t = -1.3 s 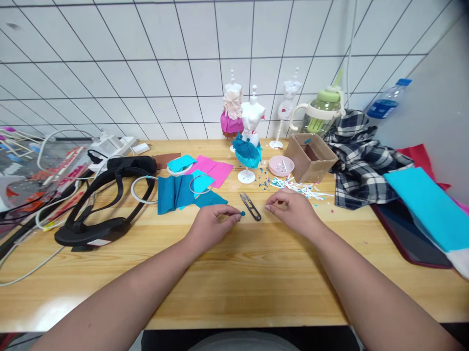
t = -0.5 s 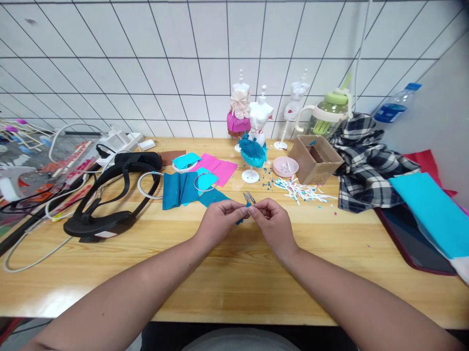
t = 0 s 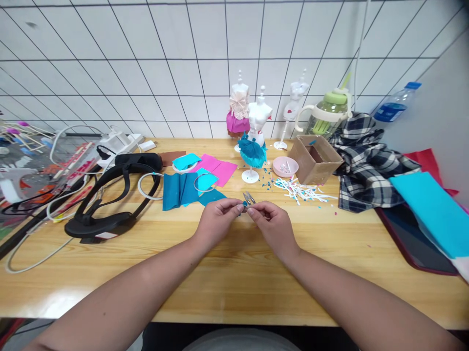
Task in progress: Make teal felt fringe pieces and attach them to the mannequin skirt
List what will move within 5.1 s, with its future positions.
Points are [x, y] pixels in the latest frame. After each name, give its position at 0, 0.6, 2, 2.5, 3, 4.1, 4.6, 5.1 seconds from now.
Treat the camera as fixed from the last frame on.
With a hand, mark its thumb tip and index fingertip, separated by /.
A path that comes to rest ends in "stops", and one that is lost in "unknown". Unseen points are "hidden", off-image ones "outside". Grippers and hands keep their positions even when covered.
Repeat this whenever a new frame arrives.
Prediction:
small teal fringe piece: [245, 206] [243, 203] [244, 226] [245, 227] [250, 214] [247, 217] [249, 220] [250, 213]
left hand: [246, 206]/[245, 205] [242, 205]/[242, 209] [251, 220]/[250, 225] [253, 223]/[252, 230] [249, 215]/[248, 214] [243, 208]/[244, 211] [241, 205]/[248, 213] [248, 219]/[246, 219]
right hand: [249, 210]/[249, 212] [247, 215]/[251, 218] [251, 217]/[250, 218] [250, 220]/[248, 217] [252, 213]/[257, 213] [254, 216]/[253, 212] [257, 213]/[252, 207] [257, 211]/[252, 202]

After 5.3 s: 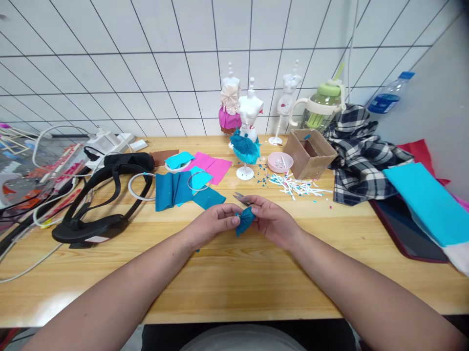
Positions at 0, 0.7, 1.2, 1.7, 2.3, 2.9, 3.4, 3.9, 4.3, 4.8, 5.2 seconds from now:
small teal fringe piece: [245, 220] [242, 203] [245, 205] [244, 208] [253, 219] [254, 217] [245, 212] [242, 217] [244, 220] [249, 224] [249, 224]
thin tape roll: [198, 181] [198, 181] [198, 181] [198, 181] [198, 181] [198, 181] [198, 181] [198, 181] [199, 180] [215, 186] [235, 198]
left hand: [241, 218]/[244, 219] [236, 204]/[237, 205] [236, 203]/[240, 203] [236, 205]/[240, 207] [246, 223]/[243, 223] [245, 226]/[246, 204] [232, 214]/[241, 213] [236, 219]/[244, 211] [197, 191]/[201, 187] [221, 199]/[222, 196] [238, 221]/[245, 215]
right hand: [251, 209]/[245, 200] [242, 223]/[241, 199] [246, 214]/[245, 196] [243, 225]/[242, 191] [246, 215]/[242, 199] [251, 206]/[249, 194] [257, 219]/[246, 200] [247, 219]/[245, 216] [250, 225]/[247, 224] [249, 213]/[249, 201] [245, 213]/[249, 206]

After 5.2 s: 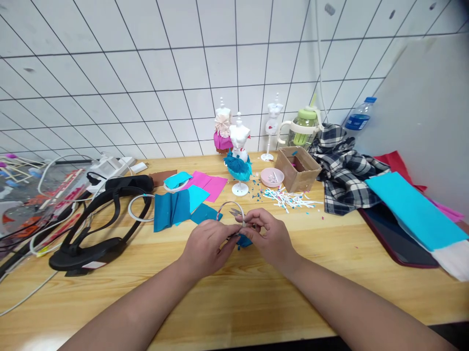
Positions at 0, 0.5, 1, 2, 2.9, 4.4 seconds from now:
thin tape roll: [231, 214] [230, 214] [226, 219] [194, 207] stops
left hand: [235, 238]/[241, 231] [234, 233]/[235, 233] [221, 219]/[221, 221] [238, 231]/[237, 233] [240, 233]/[237, 232] [213, 207]/[217, 207]
right hand: [240, 229]/[245, 222] [242, 227]/[247, 217] [245, 235]/[240, 239] [245, 228]/[247, 231] [244, 229]/[247, 232] [264, 191]/[261, 193]

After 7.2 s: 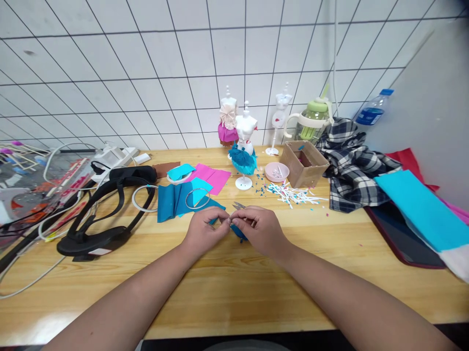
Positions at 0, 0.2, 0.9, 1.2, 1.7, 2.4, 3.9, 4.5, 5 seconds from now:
left hand: [230, 219]/[230, 224] [226, 218]/[229, 222] [235, 220]/[233, 223] [235, 219]/[233, 222] [238, 220]/[241, 220] [228, 216]/[230, 219] [228, 220]/[228, 226] [227, 221]/[226, 228] [230, 220]/[231, 226]
right hand: [235, 220]/[228, 220] [234, 221]/[226, 219] [239, 218]/[233, 216] [237, 218]/[232, 216] [245, 211]/[241, 211] [237, 220]/[229, 216] [238, 221]/[235, 220] stops

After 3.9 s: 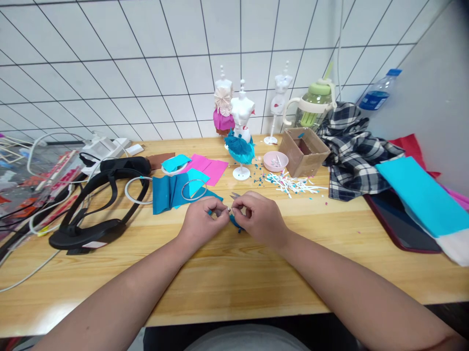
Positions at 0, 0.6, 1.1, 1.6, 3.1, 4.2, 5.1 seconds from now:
small teal fringe piece: [236, 222] [236, 222] [236, 222] [236, 222] [236, 222] [236, 222] [232, 206]
left hand: [225, 211]/[225, 217] [224, 211]/[223, 219] [227, 211]/[228, 216] [229, 209]/[232, 212] [230, 209]/[232, 211] [222, 200]/[225, 199] [232, 203]/[229, 202]
right hand: [235, 211]/[232, 210] [233, 212]/[228, 210] [235, 211]/[232, 211] [239, 203]/[238, 205] [236, 208]/[233, 209] [240, 222]/[223, 192] [239, 202]/[247, 180]

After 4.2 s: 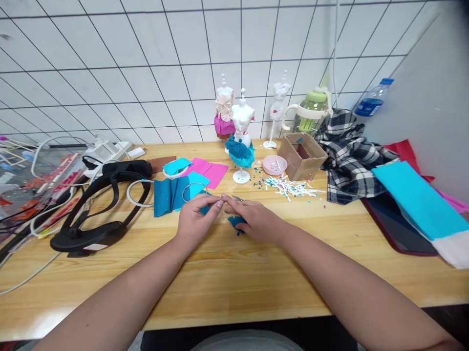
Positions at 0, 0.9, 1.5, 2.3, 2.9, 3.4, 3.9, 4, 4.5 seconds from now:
small teal fringe piece: [237, 223] [234, 209] [233, 215] [232, 216] [231, 216] [228, 218] [231, 219] [231, 220] [227, 216]
left hand: [222, 203]/[225, 202] [232, 205]/[229, 205] [230, 210]/[230, 212] [228, 210]/[229, 211] [230, 213]/[230, 213] [228, 214]/[228, 216] [230, 216]/[231, 217] [230, 216]/[232, 216] [229, 215]/[233, 211]
right hand: [240, 225]/[224, 195] [239, 205]/[247, 183] [236, 210]/[234, 209] [237, 213]/[231, 212] [231, 215]/[231, 208] [233, 215]/[232, 214] [236, 214]/[235, 214] stops

